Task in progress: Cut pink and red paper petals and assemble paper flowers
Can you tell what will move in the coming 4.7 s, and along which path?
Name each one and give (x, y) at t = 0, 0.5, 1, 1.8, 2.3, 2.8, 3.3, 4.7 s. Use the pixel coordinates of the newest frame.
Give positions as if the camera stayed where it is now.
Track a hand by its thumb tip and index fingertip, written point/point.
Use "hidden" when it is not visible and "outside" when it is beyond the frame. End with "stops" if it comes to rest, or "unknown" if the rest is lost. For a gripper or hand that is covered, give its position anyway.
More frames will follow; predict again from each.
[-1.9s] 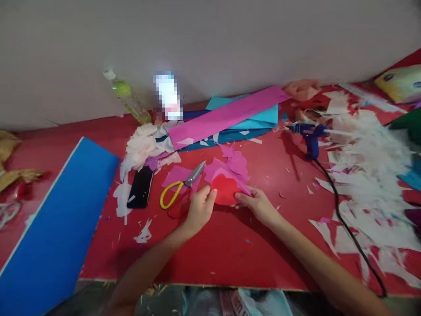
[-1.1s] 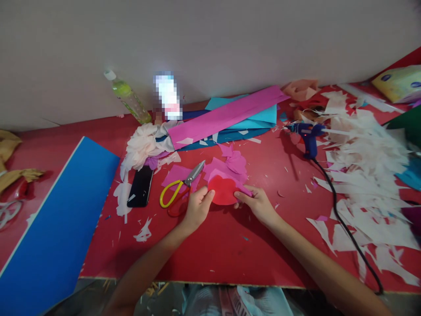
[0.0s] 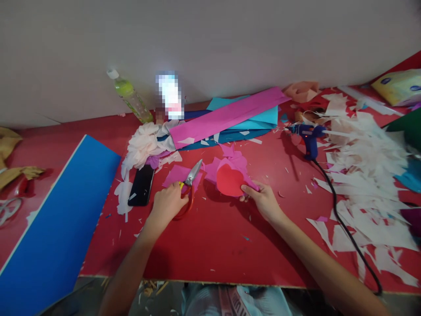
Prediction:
scissors with yellow and red handles: (185, 185) (180, 184) (201, 185) (210, 184) (210, 184) (206, 186) (199, 185) (201, 189)
left hand: (185, 195)/(178, 190) (182, 189)/(176, 193) (203, 198)/(195, 187) (213, 194)/(202, 188) (212, 194)/(201, 192) (207, 195)/(197, 192) (195, 194)/(193, 189) (196, 195)/(196, 190)

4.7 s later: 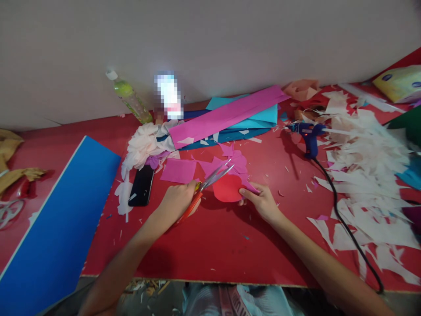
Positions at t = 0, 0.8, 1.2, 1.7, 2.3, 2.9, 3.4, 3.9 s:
scissors with yellow and red handles: (200, 189) (198, 189) (196, 184) (199, 190) (218, 190) stops
red petal template with folded pink paper: (228, 186) (228, 187) (228, 184) (236, 178) (241, 177) stops
left hand: (196, 195)/(195, 189) (195, 195)/(193, 190) (194, 190)/(192, 189) (191, 198)/(195, 188) (209, 200)/(211, 193) (209, 199)/(209, 195) stops
right hand: (239, 190)/(242, 197) (239, 190)/(242, 197) (239, 190)/(242, 196) (245, 186)/(247, 194) (249, 185)/(249, 192) stops

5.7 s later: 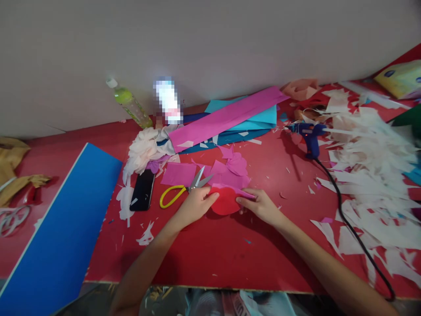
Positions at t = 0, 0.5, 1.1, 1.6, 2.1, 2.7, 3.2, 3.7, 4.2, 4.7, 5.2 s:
scissors with yellow and red handles: (185, 190) (185, 190) (185, 190) (185, 190) (185, 190) (182, 192) (190, 198) (196, 199) (195, 200) (193, 202) (193, 204)
red petal template with folded pink paper: (226, 199) (226, 190) (232, 188) (234, 188) (234, 187) (234, 187) (235, 189) (236, 190) (234, 191) (233, 193) (232, 194)
left hand: (218, 193)/(213, 203) (216, 185)/(204, 196) (220, 187)/(211, 200) (218, 186)/(213, 195) (186, 211)/(182, 202) (184, 200)/(178, 198) (183, 204)/(192, 193) (190, 204)/(199, 193) (190, 204)/(198, 195) (189, 205)/(190, 202) (188, 207)/(188, 208)
right hand: (235, 199)/(242, 207) (241, 191)/(241, 198) (238, 194)/(237, 194) (241, 190)/(245, 198) (243, 187)/(247, 197) (243, 187)/(247, 197) (244, 189)/(249, 199) (244, 191)/(247, 201) stops

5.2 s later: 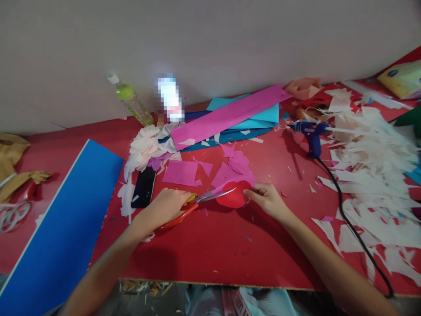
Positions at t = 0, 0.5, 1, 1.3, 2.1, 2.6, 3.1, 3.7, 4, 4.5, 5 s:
scissors with yellow and red handles: (196, 200) (194, 202) (195, 201) (197, 199) (206, 194) stops
left hand: (189, 204)/(189, 205) (191, 205)/(191, 204) (189, 204)/(190, 204) (195, 203)/(192, 203) (200, 202)/(201, 195) (200, 201)/(202, 193) (199, 200)/(200, 197) (197, 199)/(201, 190) (194, 201)/(201, 193) (195, 201)/(198, 202) (197, 200)/(199, 198)

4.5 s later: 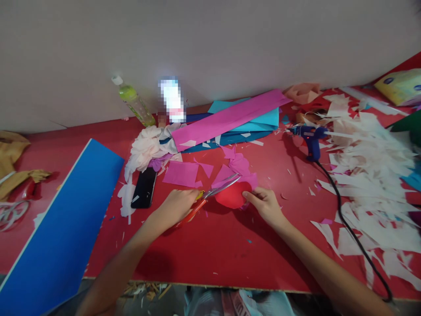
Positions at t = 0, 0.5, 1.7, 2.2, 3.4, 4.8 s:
scissors with yellow and red handles: (204, 196) (205, 195) (188, 186) (188, 186) (189, 185) (199, 198)
red petal template with folded pink paper: (234, 192) (235, 192) (227, 203) (226, 197) (229, 194) (230, 194)
left hand: (196, 202)/(198, 203) (198, 201)/(200, 199) (219, 202)/(218, 204) (221, 197)/(213, 205) (187, 195)/(183, 186) (199, 205)/(193, 199)
right hand: (243, 193)/(246, 203) (243, 192)/(245, 202) (234, 202)/(241, 212) (233, 201)/(234, 206) (237, 197)/(243, 205) (239, 195)/(244, 205)

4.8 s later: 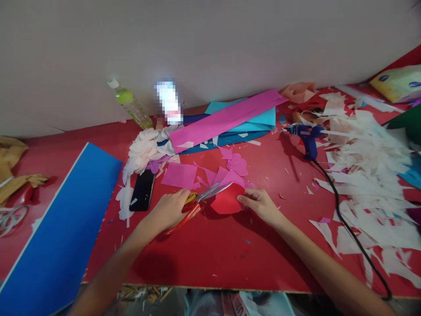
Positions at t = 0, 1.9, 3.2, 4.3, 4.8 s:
scissors with yellow and red handles: (197, 199) (193, 204) (181, 195) (189, 199) (189, 200)
red petal template with folded pink paper: (228, 195) hidden (236, 198) stops
left hand: (197, 206)/(191, 201) (192, 210)/(186, 204) (169, 194)/(176, 186) (180, 190)/(183, 192) (179, 194)/(180, 197)

